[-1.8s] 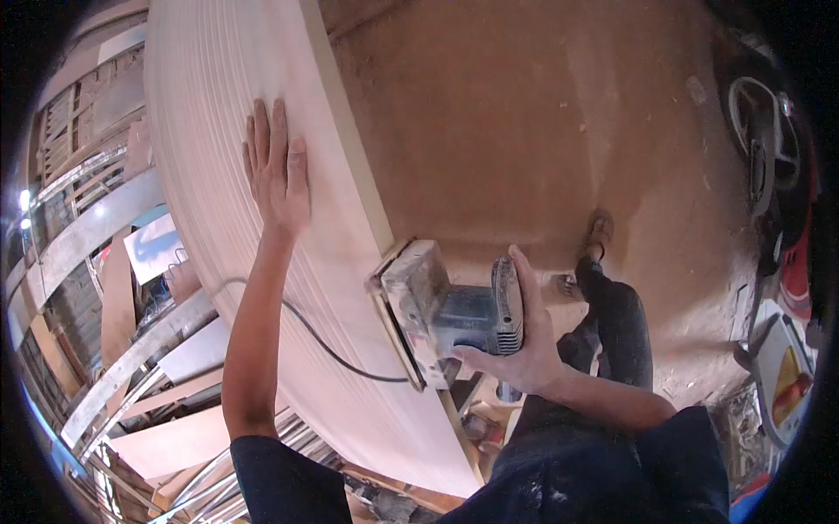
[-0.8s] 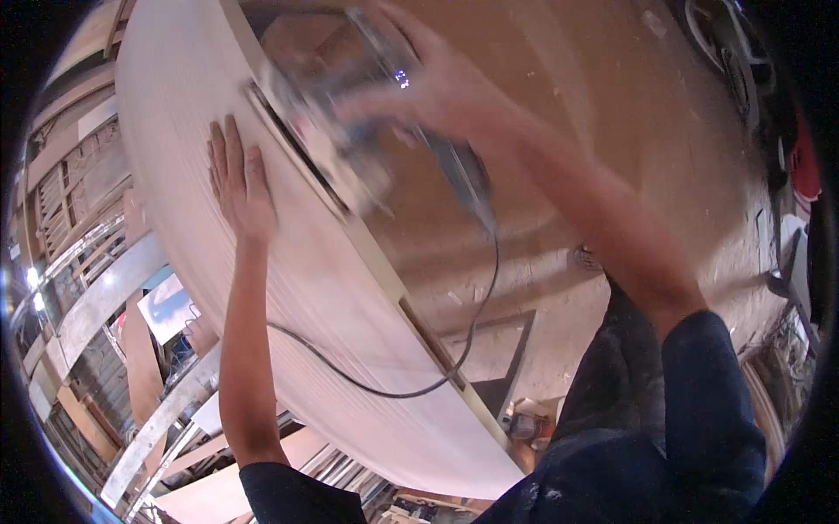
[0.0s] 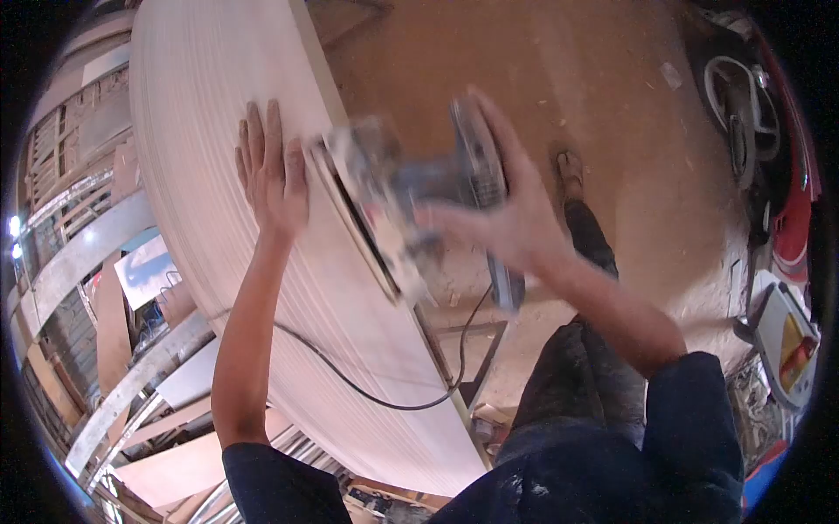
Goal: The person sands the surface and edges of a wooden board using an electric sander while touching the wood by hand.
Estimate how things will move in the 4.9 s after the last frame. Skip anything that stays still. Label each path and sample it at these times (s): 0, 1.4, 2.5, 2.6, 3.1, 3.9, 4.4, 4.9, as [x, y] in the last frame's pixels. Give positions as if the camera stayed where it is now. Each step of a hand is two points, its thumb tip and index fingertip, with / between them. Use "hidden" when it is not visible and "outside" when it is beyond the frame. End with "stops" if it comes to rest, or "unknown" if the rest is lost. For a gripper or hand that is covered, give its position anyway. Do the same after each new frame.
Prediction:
corded electric sander: [417, 199] outside hidden hidden hidden outside [410, 15] outside
left hand: [293, 141]/[271, 103] outside unknown
right hand: [426, 229]/[479, 100] outside unknown

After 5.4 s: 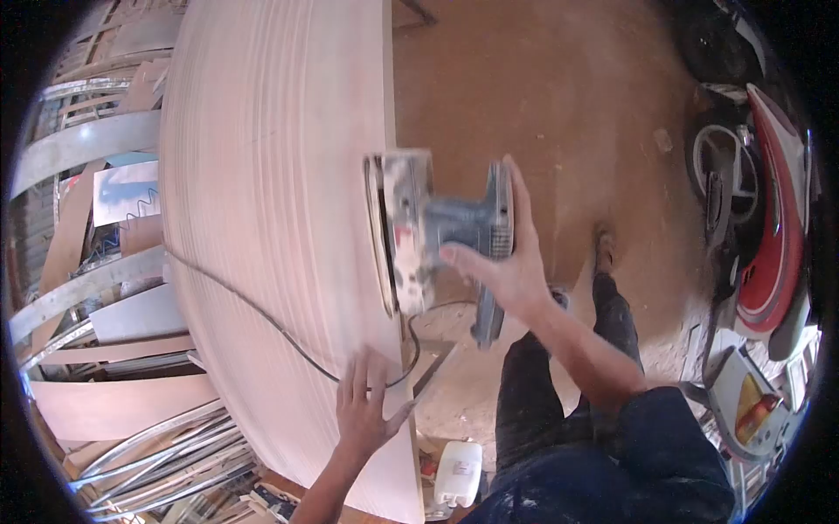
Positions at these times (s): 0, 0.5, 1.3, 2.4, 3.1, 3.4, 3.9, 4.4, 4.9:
corded electric sander: [443, 233] [556, 336] [491, 472] [461, 459] [458, 452] [458, 431] [469, 331] [471, 220] [461, 410]
left hand: [405, 396]/[378, 362] [378, 481]/[369, 486] [453, 434]/[475, 426] [370, 476]/[377, 465] [353, 289]/[346, 260] [362, 218]/[353, 175] [377, 239]/[361, 189] [369, 236]/[354, 187] [451, 412]/[475, 354]
right hand: [447, 251]/[511, 160] [568, 354]/[584, 312] [502, 467]/[495, 466] [469, 469]/[499, 426] [467, 467]/[501, 418] [467, 454]/[506, 397] [478, 357]/[531, 279] [482, 245]/[527, 167] [462, 429]/[507, 366]

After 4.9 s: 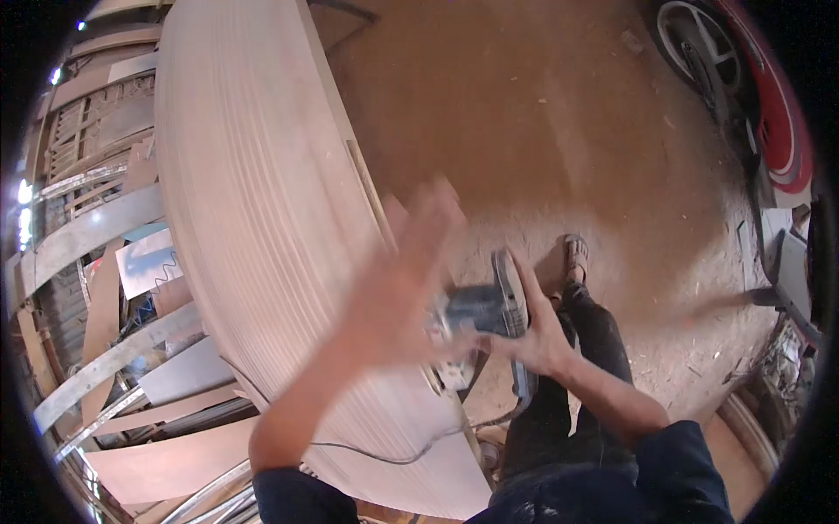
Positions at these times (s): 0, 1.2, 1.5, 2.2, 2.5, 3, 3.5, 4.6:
corded electric sander: [469, 314] [455, 258] [465, 283] [439, 260] [476, 379] [453, 291] [463, 310] [409, 133]
left hand: [450, 313]/[436, 207] [474, 297]/[474, 237] [487, 329]/[492, 266] [455, 291]/[460, 236] [491, 407]/[500, 366] [467, 322]/[469, 270] [474, 341]/[481, 291] [423, 142]/[416, 77]
right hand: [477, 340]/[509, 246] [482, 284]/[509, 196] [490, 317]/[520, 232] [457, 280]/[488, 188] [493, 407]/[525, 330] [473, 312]/[500, 229] [486, 331]/[515, 241] [415, 113]/[427, 64]

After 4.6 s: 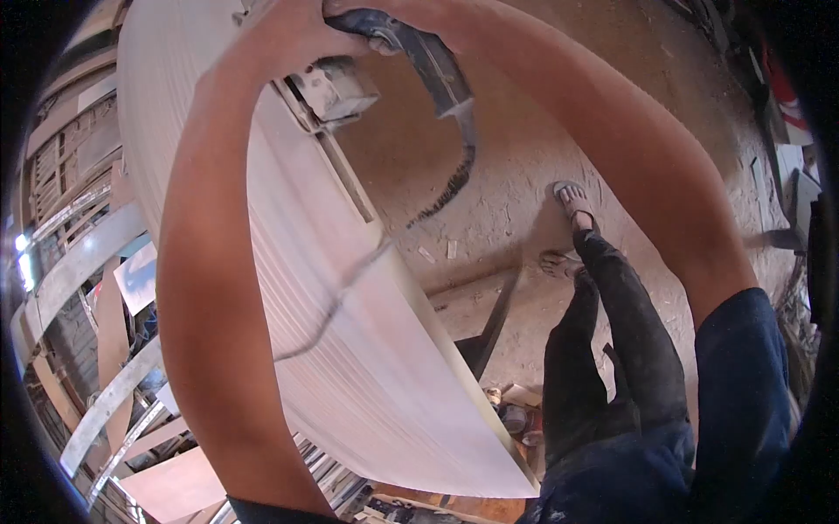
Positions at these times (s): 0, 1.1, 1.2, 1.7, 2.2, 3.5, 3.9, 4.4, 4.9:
corded electric sander: [343, 46] [434, 215] [426, 196] [453, 269] [374, 95] [515, 426] [454, 300] [471, 302] [536, 445]
left hand: [365, 53]/outside [462, 270]/[450, 187] [457, 258]/[444, 175] [481, 313]/[476, 238] [395, 122]/[373, 35] [368, 355]/[329, 322] [368, 350]/[327, 317] [367, 347]/[328, 323] [383, 379]/[348, 360]
right hand: [331, 5]/outside [475, 248]/[498, 122] [461, 222]/[483, 104] [489, 295]/[514, 168] [376, 88]/[391, 27] [529, 445]/[565, 371] [463, 326]/[500, 202] [468, 334]/[500, 223] [534, 466]/[561, 412]

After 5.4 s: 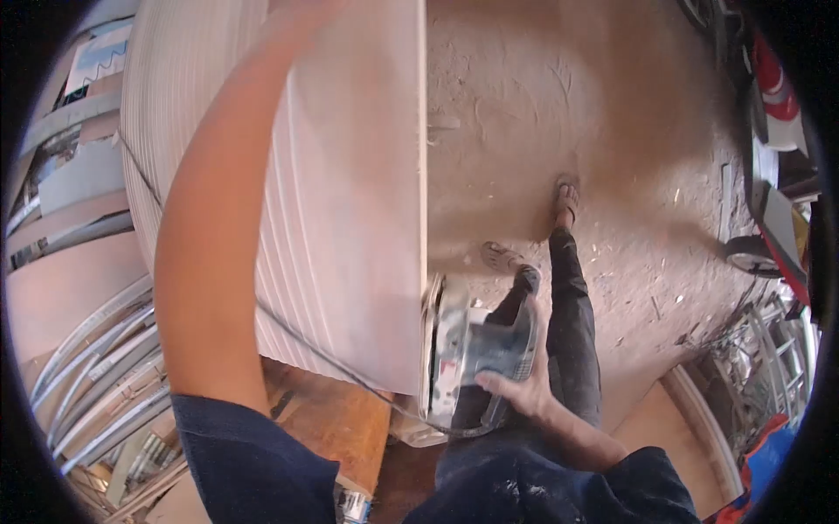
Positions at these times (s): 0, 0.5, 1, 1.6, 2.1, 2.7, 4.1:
corded electric sander: [478, 354] [478, 319] [473, 24] hidden [479, 26] [468, 352] outside
right hand: [479, 380]/[531, 300] [485, 366]/[542, 274] [488, 48]/[544, 12] unknown

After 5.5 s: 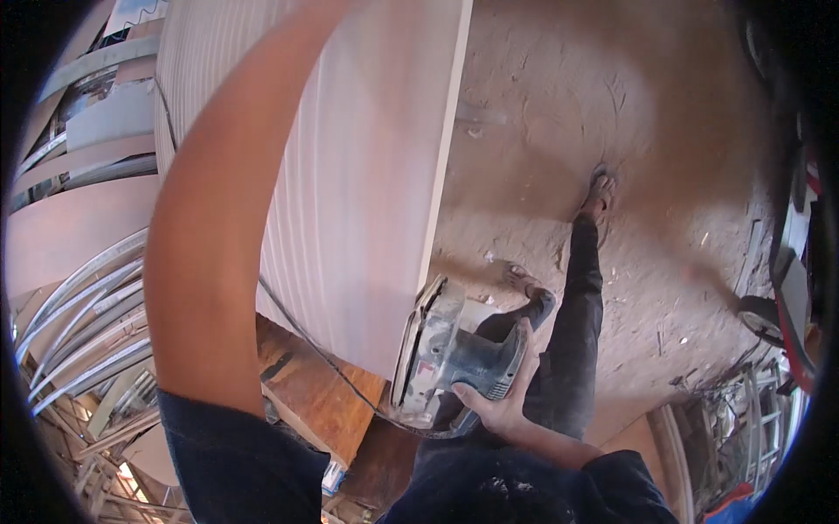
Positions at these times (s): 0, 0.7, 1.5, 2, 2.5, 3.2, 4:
corded electric sander: [461, 360] outside outside [525, 202] [451, 400] hidden hidden
left hand: outside outside outside outside outside [517, 229]/[450, 150] unknown
right hand: [454, 388]/[528, 323] outside unknown

